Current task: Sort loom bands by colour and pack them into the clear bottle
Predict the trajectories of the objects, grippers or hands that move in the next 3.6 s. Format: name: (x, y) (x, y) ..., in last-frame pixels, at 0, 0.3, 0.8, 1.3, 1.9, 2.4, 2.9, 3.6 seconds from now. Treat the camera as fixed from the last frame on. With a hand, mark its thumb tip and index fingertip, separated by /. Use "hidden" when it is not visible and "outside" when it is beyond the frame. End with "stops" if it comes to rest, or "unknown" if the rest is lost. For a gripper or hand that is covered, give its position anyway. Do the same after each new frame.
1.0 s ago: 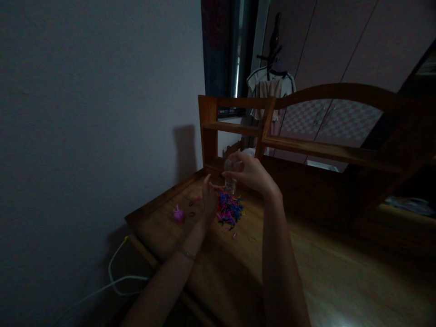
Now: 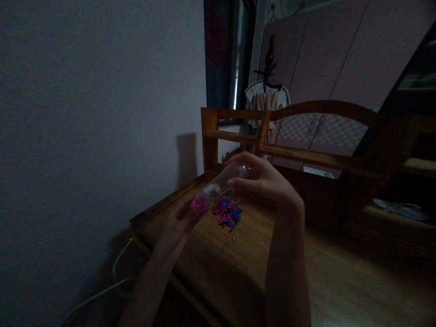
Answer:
pink bottle cap with loop: (200, 204) (194, 201) (192, 202) (191, 194) (196, 193) (200, 197) (204, 197) (209, 205)
left hand: (198, 207)/(198, 198) (194, 203)/(194, 192) (195, 205)/(191, 191) (200, 200)/(197, 187) (202, 198)/(183, 174) (206, 200)/(200, 184) (210, 206)/(197, 183) (206, 201)/(211, 198)
right hand: (229, 183)/(227, 166) (222, 185)/(222, 164) (221, 184)/(222, 166) (226, 165)/(230, 184) (226, 166)/(231, 182) (226, 166)/(233, 182) stops

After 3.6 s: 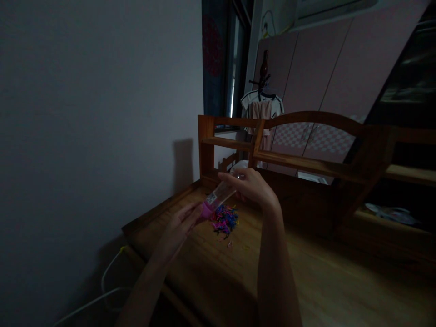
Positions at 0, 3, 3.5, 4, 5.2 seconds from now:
clear plastic bottle: (221, 193) (166, 220) stops
pink bottle cap with loop: (205, 211) (156, 236) stops
left hand: (202, 206)/(207, 203) (224, 228)/(226, 224) (208, 214)/(207, 218) unknown
right hand: (222, 175)/(231, 189) (272, 168)/(270, 175) (273, 166)/(270, 173) (266, 166)/(263, 174) (228, 195)/(231, 183)

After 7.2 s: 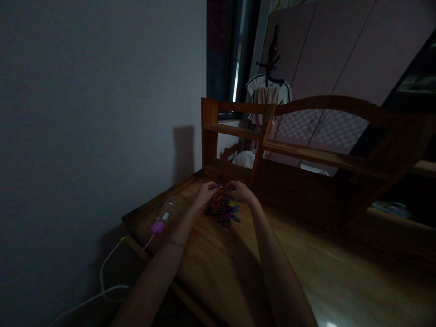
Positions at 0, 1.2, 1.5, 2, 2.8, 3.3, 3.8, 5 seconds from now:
left hand: (220, 188)/(219, 188) (207, 178)/(210, 183) stops
right hand: (226, 193)/(225, 190) (222, 195)/(219, 191) (212, 209)/(212, 203) (226, 196)/(220, 192) (222, 209)/(219, 203) (237, 207)/(231, 204) (219, 219)/(222, 195) unknown

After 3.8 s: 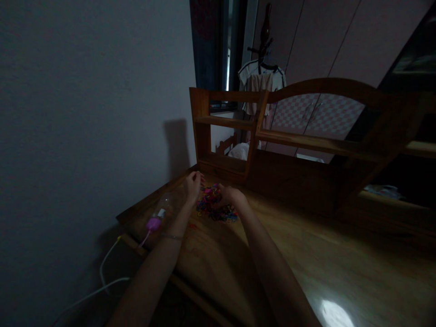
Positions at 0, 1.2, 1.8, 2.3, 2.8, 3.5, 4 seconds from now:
left hand: (199, 172)/(204, 177) (199, 172)/(203, 177) (198, 172)/(203, 177) (203, 175)/(205, 181) (219, 188)/(222, 190) (214, 181)/(217, 188) (204, 175)/(212, 185)

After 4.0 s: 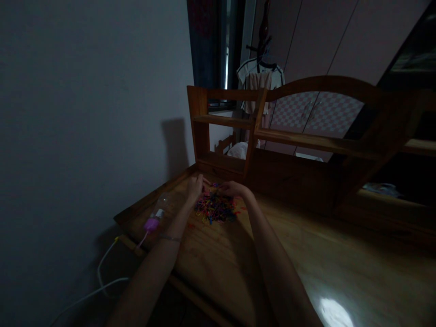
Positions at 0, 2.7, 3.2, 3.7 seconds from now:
left hand: (202, 175)/(211, 185) (201, 180)/(205, 183) (216, 181)/(219, 188) (224, 186)/(224, 201)
right hand: (219, 198)/(219, 192) (226, 188)/(229, 189) (229, 193)/(227, 196) unknown

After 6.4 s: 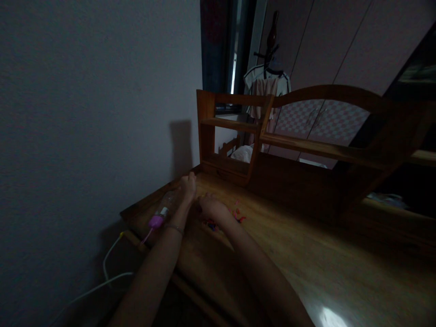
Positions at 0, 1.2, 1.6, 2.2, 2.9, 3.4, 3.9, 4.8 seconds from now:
right hand: (200, 216)/(200, 205) (216, 213)/(213, 206) (226, 215)/(218, 211) (221, 213)/(218, 209) (216, 195)/(213, 194) (218, 222)/(213, 201) (220, 199)/(217, 197) unknown

